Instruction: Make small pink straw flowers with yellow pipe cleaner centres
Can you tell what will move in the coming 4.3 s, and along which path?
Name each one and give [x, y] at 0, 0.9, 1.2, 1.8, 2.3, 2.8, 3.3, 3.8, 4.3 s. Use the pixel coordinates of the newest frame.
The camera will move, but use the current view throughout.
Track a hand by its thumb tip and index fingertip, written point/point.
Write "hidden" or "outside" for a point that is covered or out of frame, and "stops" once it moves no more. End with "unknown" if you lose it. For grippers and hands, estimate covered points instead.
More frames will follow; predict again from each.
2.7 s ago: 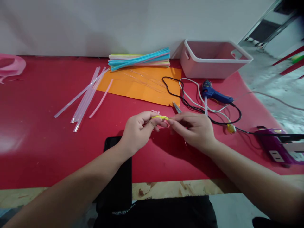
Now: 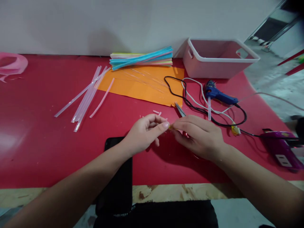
left hand: [168, 124]/[167, 125] [168, 128]/[166, 125] [167, 126]/[164, 129] [169, 133]/[169, 132] [167, 125]/[162, 130] [165, 129]/[167, 128] [169, 123]/[163, 125] [168, 128]/[167, 127] [167, 130]/[169, 129]
right hand: [175, 132]/[171, 129] [175, 127]/[171, 127] [175, 130]/[169, 128] [171, 130]/[175, 135] [174, 129]/[171, 129] [172, 130]/[173, 134] [176, 130]/[172, 129] [172, 131]/[173, 131] [174, 130]/[175, 134]

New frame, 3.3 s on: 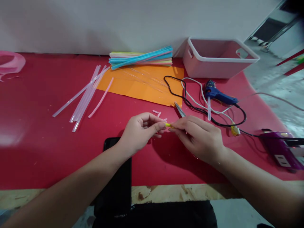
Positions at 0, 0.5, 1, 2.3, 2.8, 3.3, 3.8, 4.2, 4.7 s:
coiled yellow pipe cleaner: [168, 125] [170, 128] [172, 131] [168, 125] [170, 128] [172, 131] [173, 132] [172, 130] [172, 132]
left hand: [168, 123]/[163, 125] [168, 128]/[166, 127] [167, 130]/[168, 130] [169, 125]/[164, 124] [169, 128]/[167, 128] [169, 130]/[168, 130] [170, 130]/[169, 131] [170, 128]/[169, 127] [167, 129]/[169, 130]
right hand: [175, 130]/[171, 129] [171, 131]/[173, 132] [174, 130]/[175, 134] [175, 130]/[171, 128] [174, 129]/[174, 132] [176, 132]/[178, 134] [176, 132]/[176, 134] [174, 129]/[174, 134] [174, 132]/[175, 138]

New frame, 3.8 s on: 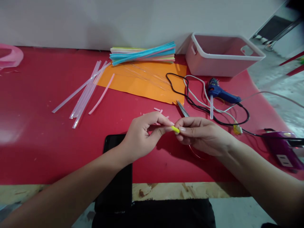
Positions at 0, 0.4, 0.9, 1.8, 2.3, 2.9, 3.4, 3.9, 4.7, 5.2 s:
coiled yellow pipe cleaner: [175, 129] [174, 127] [175, 130] [169, 124] [165, 118] [173, 131] [172, 131] [177, 124] [175, 128] [176, 129]
left hand: [172, 128]/[171, 128] [173, 125]/[171, 124] [169, 127]/[172, 127] [177, 130]/[169, 124] [170, 120]/[167, 119] [174, 124]/[175, 130] [178, 133]/[174, 132] [174, 126]/[176, 131] [179, 136]/[173, 140] [174, 126]/[171, 124]
right hand: [178, 130]/[178, 132] [177, 126]/[177, 132] [177, 129]/[177, 136] [172, 125]/[173, 134] [178, 122]/[172, 121] [175, 125]/[171, 125] [175, 126]/[171, 126] [179, 119]/[175, 118] [177, 122]/[179, 121] [179, 122]/[178, 113]

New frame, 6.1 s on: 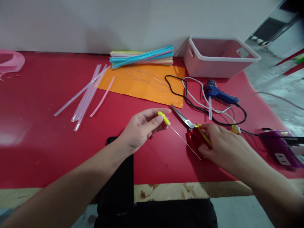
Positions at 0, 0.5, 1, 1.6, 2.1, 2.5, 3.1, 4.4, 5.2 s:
coiled yellow pipe cleaner: [164, 118] [168, 125] [163, 114] [163, 115] [161, 114] [160, 112] [163, 115] [163, 119] [159, 113]
scissors with red and yellow handles: [194, 129] [202, 146] [204, 142] [205, 137] [207, 130] [199, 131] [200, 131] [193, 129] [204, 120]
left hand: [164, 117]/[169, 113] [169, 124]/[170, 124] [164, 116]/[160, 115] [165, 116]/[160, 115] [162, 114]/[159, 115] [158, 114]/[157, 115] [162, 115]/[160, 118] [162, 120]/[158, 121] [158, 112]/[156, 114]
right hand: [203, 141]/[202, 133] [192, 154]/[209, 150] unknown

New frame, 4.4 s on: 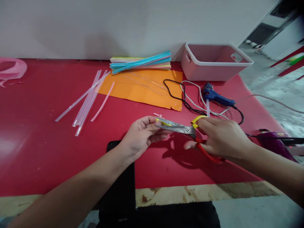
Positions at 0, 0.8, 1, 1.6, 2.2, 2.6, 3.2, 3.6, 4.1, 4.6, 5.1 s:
coiled yellow pipe cleaner: [163, 123] [159, 117] [157, 118] [155, 117] [155, 119] [154, 120] [154, 118] [153, 116] [160, 120] [160, 123] [159, 121]
scissors with red and yellow handles: [192, 132] [202, 123] [201, 130] [208, 132] stops
thin white stick: hidden hidden hidden hidden hidden hidden hidden [196, 38] [184, 126] hidden hidden
left hand: [162, 124]/[158, 125] [158, 116]/[156, 118] [155, 116]/[155, 116] [154, 116]/[157, 113] [154, 118]/[158, 114] [154, 117]/[156, 114] [153, 117]/[155, 114] [154, 114]/[151, 114] [164, 122]/[160, 121] [162, 125]/[161, 124] [161, 120]/[157, 119]
right hand: [184, 139]/[198, 132] [195, 129]/[205, 128] [193, 134]/[206, 136] [197, 121]/[194, 125] [178, 118]/[178, 123] [187, 82]/[187, 88] [203, 52]/[209, 46] [181, 65]/[182, 61] [168, 118]/[164, 124] [169, 123]/[164, 125] [169, 125]/[163, 128]

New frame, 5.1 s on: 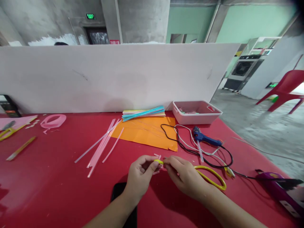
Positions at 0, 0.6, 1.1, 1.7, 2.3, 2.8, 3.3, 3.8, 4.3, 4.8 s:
coiled yellow pipe cleaner: [159, 162] [160, 165] [161, 165] [161, 161] [161, 171] [160, 167] [159, 163] [157, 159] [154, 155] hidden
thin white stick: hidden hidden hidden [169, 156] [169, 158] [171, 159] [179, 149] [182, 148] [170, 157] [164, 165]
left hand: [160, 161]/[157, 160] [163, 164]/[160, 164] [163, 164]/[160, 165] [160, 161]/[156, 161] [162, 174]/[163, 166] [168, 168]/[165, 173] [164, 167]/[159, 172] [161, 161]/[158, 158] [157, 158]/[154, 157] [152, 153]/[151, 161]
right hand: [167, 166]/[163, 169] [169, 169]/[165, 173] [168, 169]/[166, 173] [170, 157]/[167, 155] [170, 158]/[171, 160] [170, 160]/[173, 162] [179, 150]/[184, 151] [182, 146]/[184, 146] [175, 155]/[178, 153] [172, 158]/[173, 156]

